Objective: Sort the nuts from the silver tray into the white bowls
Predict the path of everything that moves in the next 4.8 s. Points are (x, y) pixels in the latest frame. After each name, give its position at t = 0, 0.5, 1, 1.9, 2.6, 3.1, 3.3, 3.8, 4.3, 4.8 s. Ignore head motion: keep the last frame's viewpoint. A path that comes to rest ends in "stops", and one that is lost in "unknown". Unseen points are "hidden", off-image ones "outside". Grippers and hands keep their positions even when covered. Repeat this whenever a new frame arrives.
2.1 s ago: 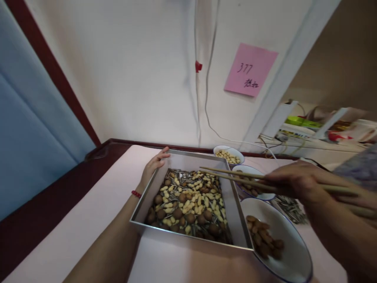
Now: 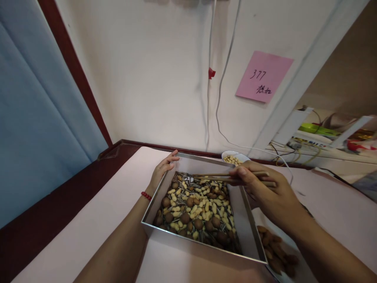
pair of wooden chopsticks: (233, 178) (263, 188) (312, 205) (228, 200) (233, 197) (290, 197) (330, 201) outside (281, 201) (232, 201)
dark sunflower seed: hidden hidden hidden hidden (199, 184) (216, 171) hidden hidden hidden hidden

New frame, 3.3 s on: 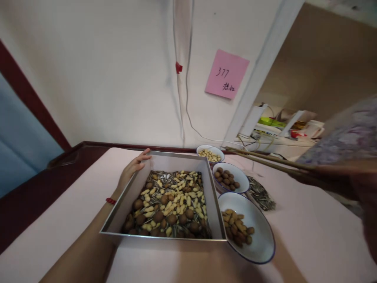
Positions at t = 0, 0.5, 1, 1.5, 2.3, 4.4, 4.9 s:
pair of wooden chopsticks: (265, 182) (346, 179) (234, 188) (197, 195) (197, 195) hidden (230, 199)

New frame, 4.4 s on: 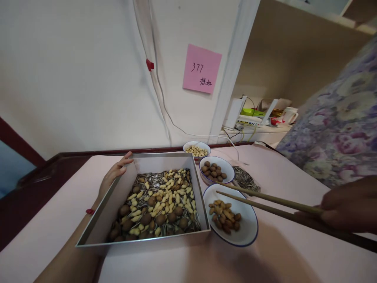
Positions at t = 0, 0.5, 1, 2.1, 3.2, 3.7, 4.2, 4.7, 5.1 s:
pair of wooden chopsticks: hidden (203, 191) (185, 189) (181, 188) hidden hidden hidden (170, 196) (171, 195)

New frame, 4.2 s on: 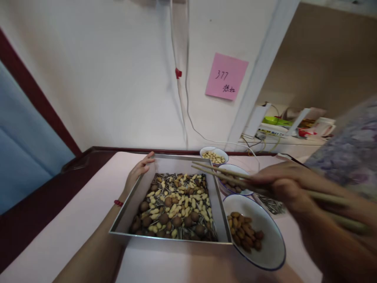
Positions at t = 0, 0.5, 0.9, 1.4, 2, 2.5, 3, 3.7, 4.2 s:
pair of wooden chopsticks: hidden (193, 198) (194, 197) hidden hidden (191, 201) (181, 204) (187, 203) (183, 206)

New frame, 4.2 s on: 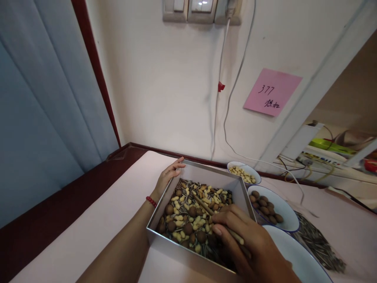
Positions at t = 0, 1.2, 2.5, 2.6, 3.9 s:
pair of wooden chopsticks: (218, 219) hidden (266, 211) (262, 210) hidden

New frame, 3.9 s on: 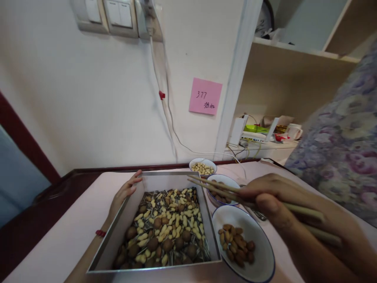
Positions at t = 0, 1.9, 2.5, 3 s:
pair of wooden chopsticks: hidden (183, 213) (199, 213) (219, 213)

